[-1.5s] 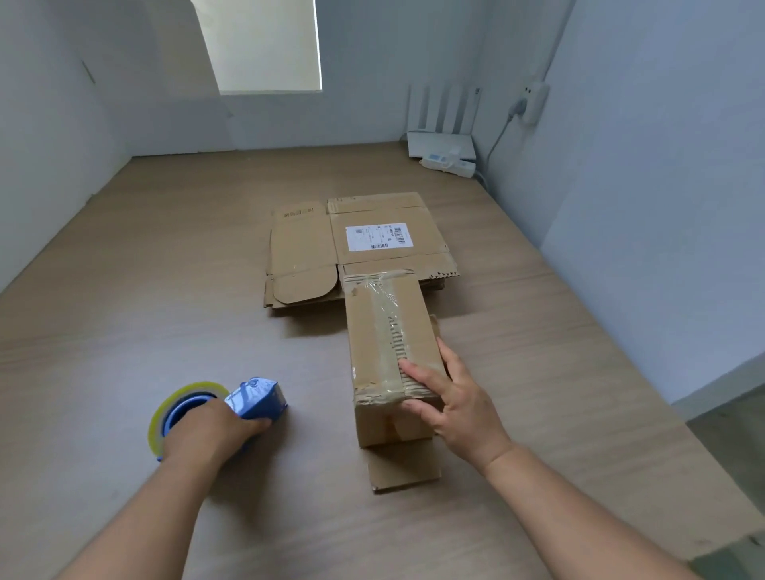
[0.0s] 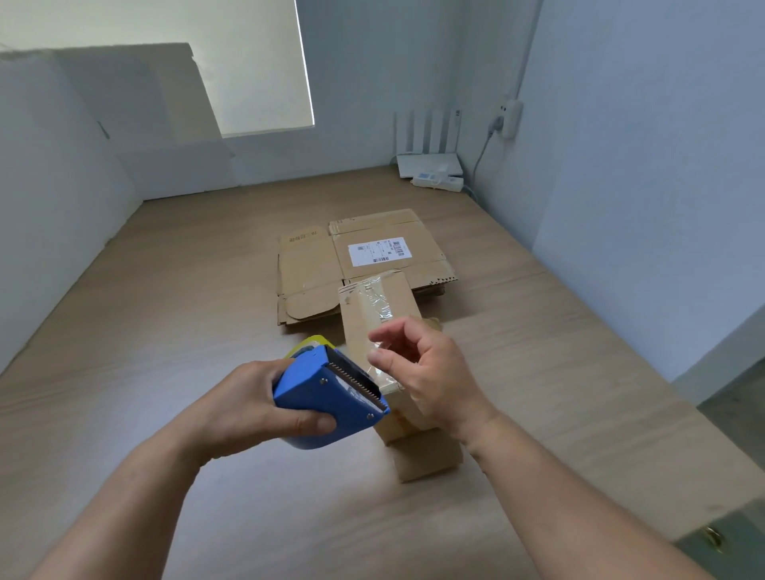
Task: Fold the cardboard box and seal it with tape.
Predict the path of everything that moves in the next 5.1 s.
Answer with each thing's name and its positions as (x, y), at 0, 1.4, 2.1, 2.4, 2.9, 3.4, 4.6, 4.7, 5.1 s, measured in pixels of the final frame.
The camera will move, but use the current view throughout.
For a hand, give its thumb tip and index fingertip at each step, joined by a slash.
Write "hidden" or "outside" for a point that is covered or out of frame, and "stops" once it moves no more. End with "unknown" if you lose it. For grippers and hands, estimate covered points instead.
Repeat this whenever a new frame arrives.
blue tape dispenser with tape roll: (325, 390) (247, 427) (333, 429) (361, 434) (332, 427) (270, 428) (332, 434) stops
narrow taped cardboard box: (388, 353) (388, 353) (388, 353) (410, 347) (411, 353) (416, 362) (458, 352) (456, 354) (463, 358)
left hand: (327, 422)/(333, 389) (284, 414)/(271, 434) (366, 406)/(348, 432) (391, 406)/(368, 437) (377, 393)/(341, 409) (293, 426)/(273, 430) (444, 372)/(382, 337) (447, 379)/(390, 334) (421, 394)/(408, 341)
right hand: (365, 355)/(366, 340) (462, 354)/(467, 375) (491, 356)/(505, 361) (469, 353)/(477, 338) (468, 355)/(473, 337) (458, 353)/(465, 341) (445, 384)/(473, 355) (444, 383)/(460, 347) (469, 371)/(476, 362)

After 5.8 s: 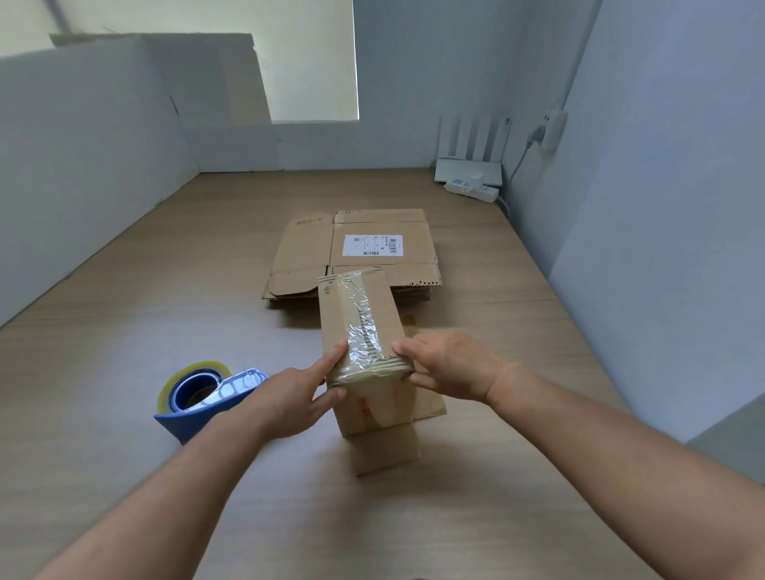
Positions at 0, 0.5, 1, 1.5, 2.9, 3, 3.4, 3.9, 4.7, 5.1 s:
blue tape dispenser with tape roll: (208, 399) (208, 399) (208, 399) (208, 399) (208, 399) (208, 399) (208, 399) (211, 389) (188, 316) (274, 317)
narrow taped cardboard box: (367, 356) (367, 356) (367, 354) (368, 356) (409, 371) (386, 367) (347, 355) (332, 352) (327, 349) (328, 360)
left hand: (343, 391)/(348, 332) (328, 378)/(339, 333) (335, 386)/(337, 337) (322, 370)/(328, 351) (404, 376)/(371, 361) (376, 370)/(352, 364) (345, 363)/(329, 343) (246, 400)/(215, 400) (216, 325)/(188, 326) (286, 334)/(277, 318)
right hand: (406, 372)/(398, 345) (407, 370)/(395, 339) (406, 375)/(401, 348) (385, 372)/(396, 349) (437, 353)/(442, 373) (404, 359)/(412, 343) (355, 361)/(398, 319) (337, 349)/(392, 311) (340, 340)/(384, 306) (351, 328)/(382, 298)

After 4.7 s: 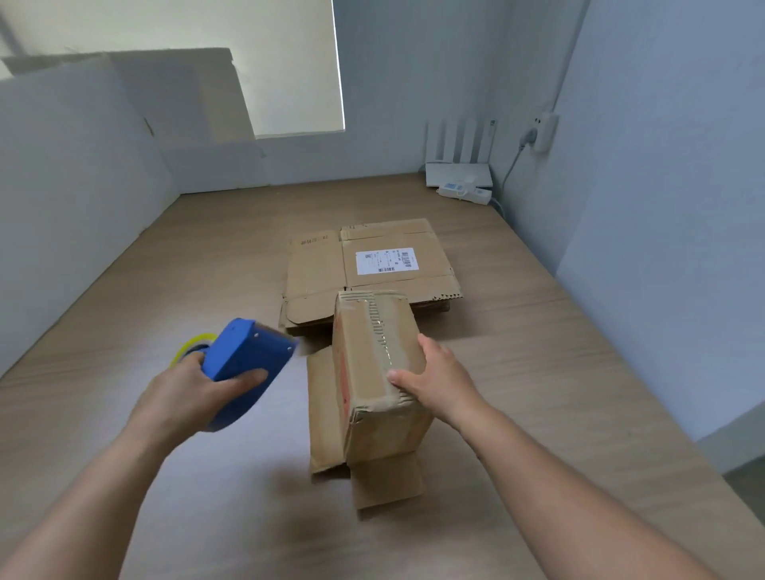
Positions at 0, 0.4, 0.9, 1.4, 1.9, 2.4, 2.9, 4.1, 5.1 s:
blue tape dispenser with tape roll: (237, 368) (350, 367) (335, 343) (338, 360) (271, 397) (268, 417) (261, 423) (189, 457) (162, 499)
narrow taped cardboard box: (378, 383) (384, 395) (379, 386) (387, 386) (387, 386) (387, 386) (387, 386) (309, 393) (302, 392)
left hand: (262, 372)/(228, 374) (353, 379)/(335, 361) (346, 345)/(316, 341) (336, 390)/(322, 360) (280, 391)/(269, 381) (294, 401)/(254, 409) (295, 407)/(248, 418) (269, 420)/(234, 435) (297, 391)/(273, 362)
right hand: (387, 370)/(421, 328) (400, 357)/(421, 321) (395, 367)/(409, 349) (394, 343)/(388, 316) (465, 342)/(469, 353) (458, 389)/(454, 405) (418, 396)/(417, 411) (387, 385)/(401, 400) (357, 384)/(380, 364)

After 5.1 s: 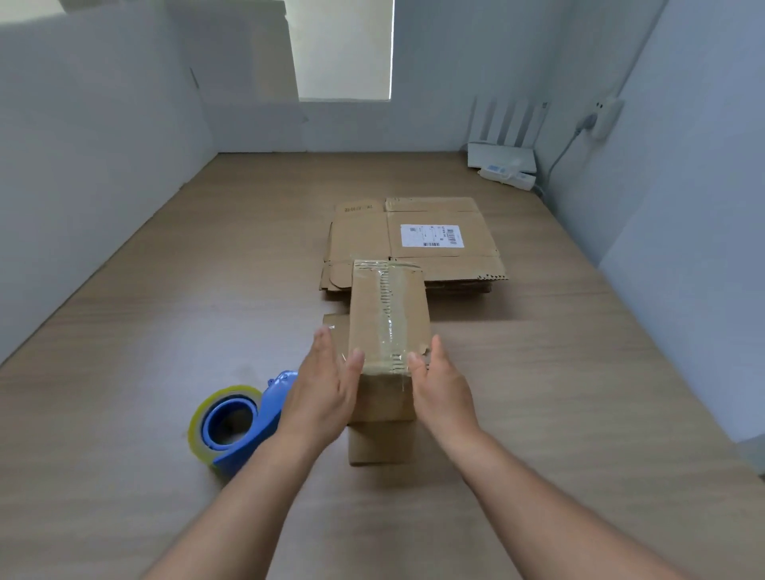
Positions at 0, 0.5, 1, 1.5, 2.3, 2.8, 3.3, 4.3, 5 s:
narrow taped cardboard box: (386, 347) (392, 347) (390, 347) (386, 345) (387, 344) (388, 340) (415, 382) (415, 352) (406, 354)
left hand: (357, 351)/(329, 321) (361, 341)/(334, 328) (367, 374)/(364, 314) (335, 384)/(366, 316) (359, 375)/(366, 320) (381, 386)/(364, 316) (374, 307)/(378, 340) (382, 332)/(371, 319) (338, 351)/(358, 354)
right hand: (412, 351)/(432, 335) (422, 341)/(436, 364) (418, 379)/(433, 354) (422, 373)/(402, 326) (427, 386)/(420, 337) (394, 374)/(415, 323) (448, 299)/(428, 338) (411, 344)/(447, 325) (470, 327)/(465, 345)

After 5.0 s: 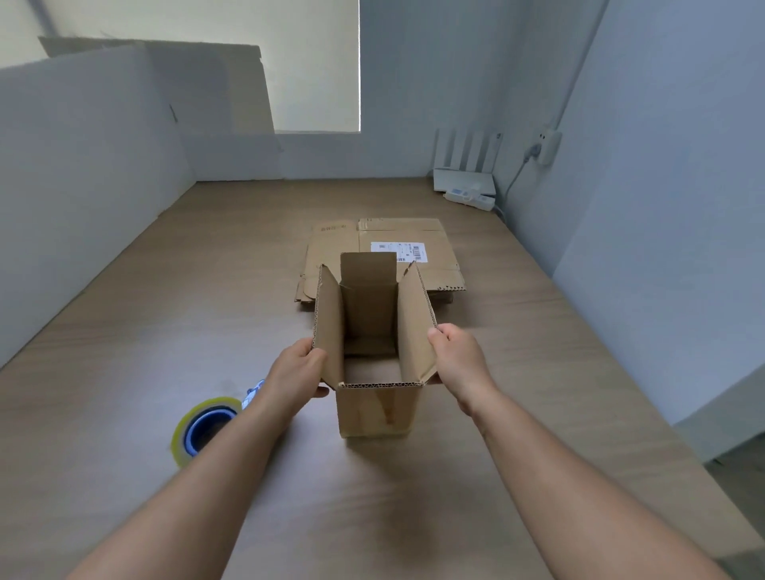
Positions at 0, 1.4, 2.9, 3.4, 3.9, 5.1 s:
narrow taped cardboard box: (374, 353) outside hidden hidden hidden hidden
right hand: (431, 329)/(429, 346) outside unknown

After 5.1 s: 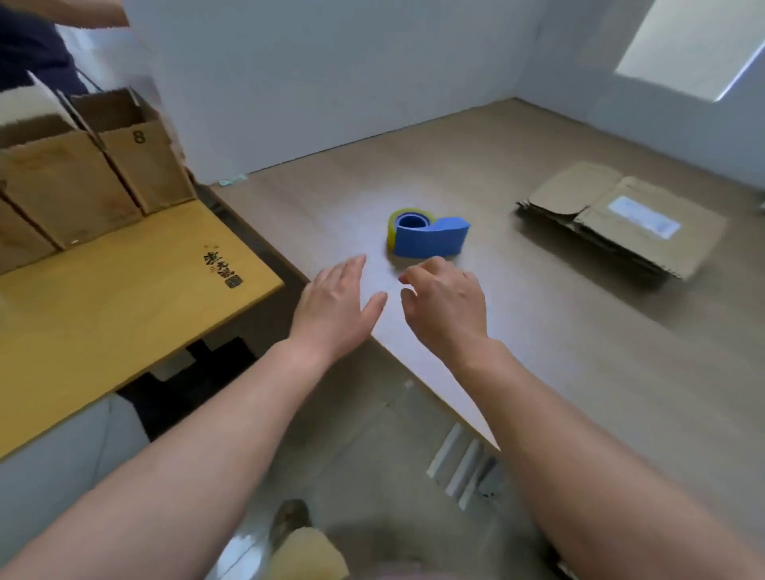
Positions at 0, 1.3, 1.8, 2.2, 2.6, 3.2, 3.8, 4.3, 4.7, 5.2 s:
wide cardboard box with white shipping label: (624, 215) (633, 183) (666, 140) (685, 155) (661, 222) (626, 234) (612, 241) (615, 236) (573, 232) (598, 239)
left hand: (383, 286)/(359, 248) (560, 224)/(535, 193) (582, 141)/(570, 159) (564, 133)/(578, 124) (595, 154)/(575, 184) (547, 217)/(551, 151) (557, 200)/(561, 184) (565, 190)/(567, 176) (524, 187)/(528, 180) (537, 221)/(539, 209)
right hand: (410, 285)/(405, 274) (629, 266)/(685, 265) (684, 235)/(706, 226) outside (737, 198)/(714, 251) (681, 243)/(750, 192) (708, 247)/(700, 239) (719, 232)/(704, 229) (652, 236)/(638, 233) (651, 274)/(663, 260)

